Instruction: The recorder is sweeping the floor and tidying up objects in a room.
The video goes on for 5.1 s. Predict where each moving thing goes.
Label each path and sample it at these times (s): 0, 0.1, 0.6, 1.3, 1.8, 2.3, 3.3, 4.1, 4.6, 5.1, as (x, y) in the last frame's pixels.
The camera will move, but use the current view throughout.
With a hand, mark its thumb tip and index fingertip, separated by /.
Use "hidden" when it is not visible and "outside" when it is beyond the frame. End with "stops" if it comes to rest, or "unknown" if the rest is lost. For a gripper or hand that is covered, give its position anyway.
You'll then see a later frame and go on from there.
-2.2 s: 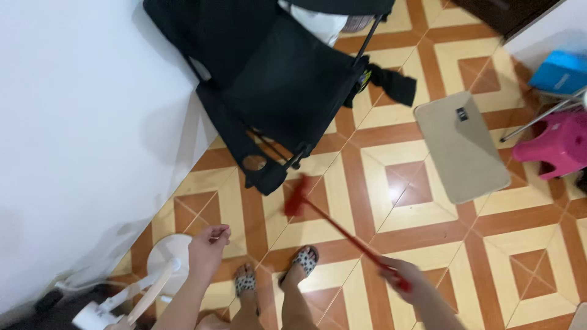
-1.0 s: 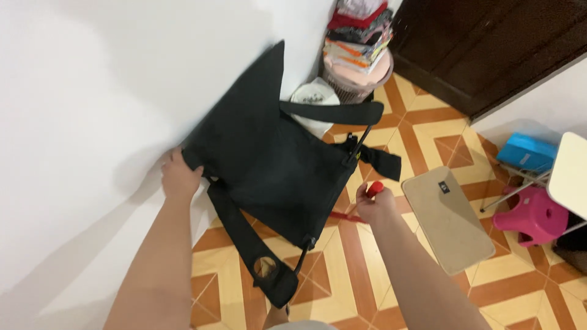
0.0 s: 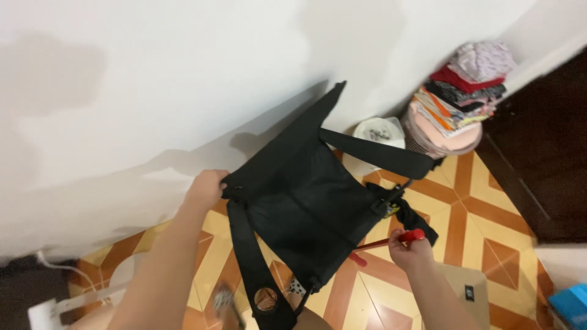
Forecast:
red long-handled broom: (378, 244) (375, 242) (382, 227) (365, 286) (370, 277) (382, 289) (397, 244) (438, 291) (406, 237) (460, 283)
black folding camp chair: (303, 197) (303, 197) (308, 193) (271, 225) (270, 219) (263, 221) (245, 225) (274, 245) (296, 238) (293, 249)
left hand: (222, 185)/(229, 178) (224, 185)/(231, 179) (226, 186)/(231, 181) (173, 214)/(185, 205) (176, 191)/(182, 185) (187, 204)/(175, 173) (343, 239)/(342, 221) (391, 234)/(376, 231) (386, 237)/(378, 234) (375, 226)/(371, 222)
right hand: (408, 232)/(405, 231) (403, 228)/(398, 227) (413, 212)/(406, 210) (402, 273)/(391, 275) (394, 281)/(389, 280) (407, 299)/(400, 299) (420, 272)/(421, 282) (443, 314)/(438, 314) (441, 273)/(432, 273) (489, 319)/(476, 323)

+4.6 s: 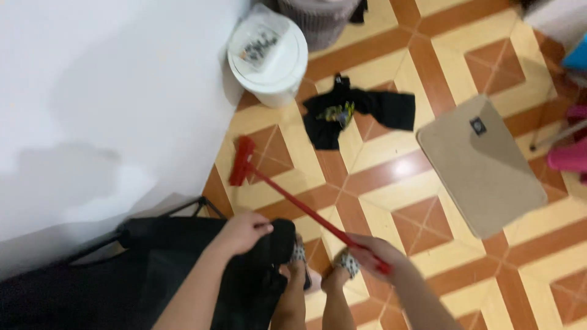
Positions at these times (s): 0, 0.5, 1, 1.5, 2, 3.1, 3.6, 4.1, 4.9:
red long-handled broom: (307, 211) (368, 254) (425, 243) (459, 174) (402, 114) hidden hidden hidden (364, 178)
black folding camp chair: (156, 280) (158, 296) (142, 246) stops
black garment with yellow print: (350, 111) (350, 111) (350, 111) (350, 111) (350, 111) (320, 116) (247, 101) (158, 113) (157, 121)
left hand: (271, 229)/(268, 226) (261, 217)/(259, 212) (292, 202)/(281, 190) (345, 158)/(336, 151) (307, 152)/(303, 150) (294, 117)/(299, 120) (246, 57)/(242, 59) (105, 88)/(104, 87) (120, 104)/(118, 103)
right hand: (355, 240)/(346, 243) (405, 289)/(391, 298) (478, 277)/(465, 280) (487, 253)/(483, 244) (361, 151)/(372, 150) unknown

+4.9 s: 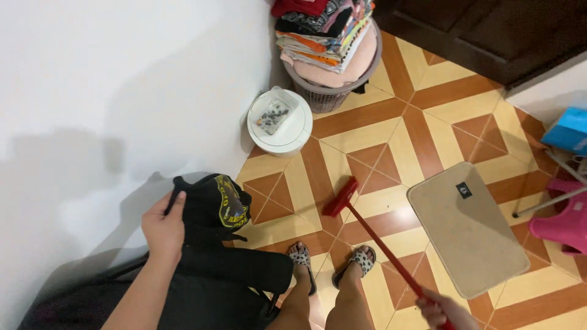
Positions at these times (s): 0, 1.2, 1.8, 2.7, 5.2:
red long-handled broom: (387, 252) (369, 215) (397, 184) (347, 148) (395, 164)
black garment with yellow print: (213, 209) (255, 211) (246, 205) (276, 215) (276, 215)
white lidded bucket with clear tray on top: (280, 122) (280, 122) (280, 122) (283, 128) (220, 195)
left hand: (182, 194)/(178, 189) (227, 196)/(221, 193) (225, 204)/(212, 202) (276, 159)/(279, 162) (289, 150)/(285, 152)
right hand: (417, 287)/(418, 296) (404, 251)/(399, 256) (382, 221)/(379, 221) (322, 160)/(319, 163) (429, 212)/(425, 219)

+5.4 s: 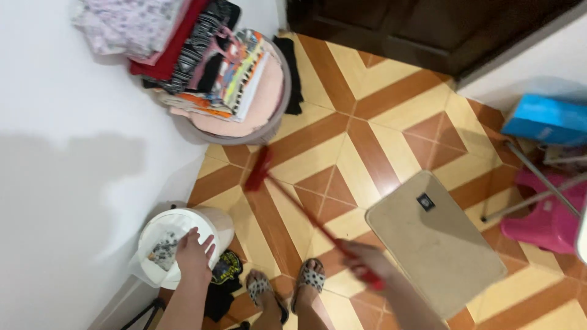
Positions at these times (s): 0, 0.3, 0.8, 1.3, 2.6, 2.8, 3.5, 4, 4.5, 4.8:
red long-handled broom: (310, 217) (405, 187) (387, 143) (376, 36) outside outside outside outside outside outside
plain black shirt: (291, 75) (291, 75) (291, 75) (291, 75) (258, 57) (277, 41) outside outside outside outside
left hand: (194, 232)/(196, 228) (214, 207)/(218, 204) (244, 115)/(252, 118) (280, 60)/(285, 66) (269, 67)/(266, 79) (282, 25)/(273, 28) outside outside outside outside
right hand: (347, 243)/(338, 247) (448, 239)/(438, 240) (425, 199)/(414, 206) (369, 89)/(365, 95) outside/(322, 1) (354, 17)/(349, 13) (410, 20)/(397, 21) outside outside outside

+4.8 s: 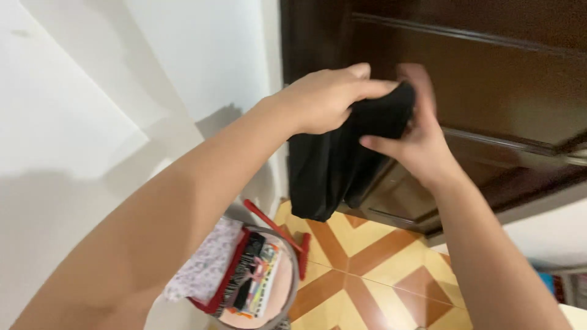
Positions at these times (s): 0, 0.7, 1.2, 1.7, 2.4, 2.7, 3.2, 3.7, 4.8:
plain black shirt: (344, 151) (422, 235) (462, 202) (531, 149) (456, 240) (463, 260) (434, 240) (420, 191) (329, 103)
left hand: (346, 107)/(399, 89) (383, 146)/(397, 132) (431, 107)/(452, 88) outside (386, 119)/(406, 118) (380, 124)/(379, 119) (368, 33)/(375, 25) (371, 49)/(391, 85) outside
right hand: (367, 139)/(430, 62) (489, 199)/(501, 182) (540, 237)/(553, 225) outside outside outside outside outside (305, 214)/(283, 217)

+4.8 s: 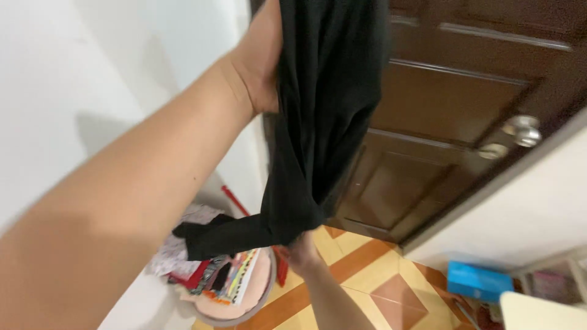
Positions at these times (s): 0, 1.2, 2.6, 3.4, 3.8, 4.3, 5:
plain black shirt: (316, 119) (246, 133) (294, 153) (378, 218) (368, 214) (314, 238) (183, 292)
left hand: outside/(367, 26) outside/(232, 3) (215, 36)/(239, 54) (271, 130)/(266, 106) (352, 185)/(367, 186) (278, 260)/(282, 242) outside/(137, 326)
right hand: (306, 219)/(287, 224) (278, 206)/(254, 208) (513, 196)/(497, 195) (567, 215)/(561, 222) (383, 200)/(396, 176) (332, 200)/(328, 193) (184, 218)/(190, 206)

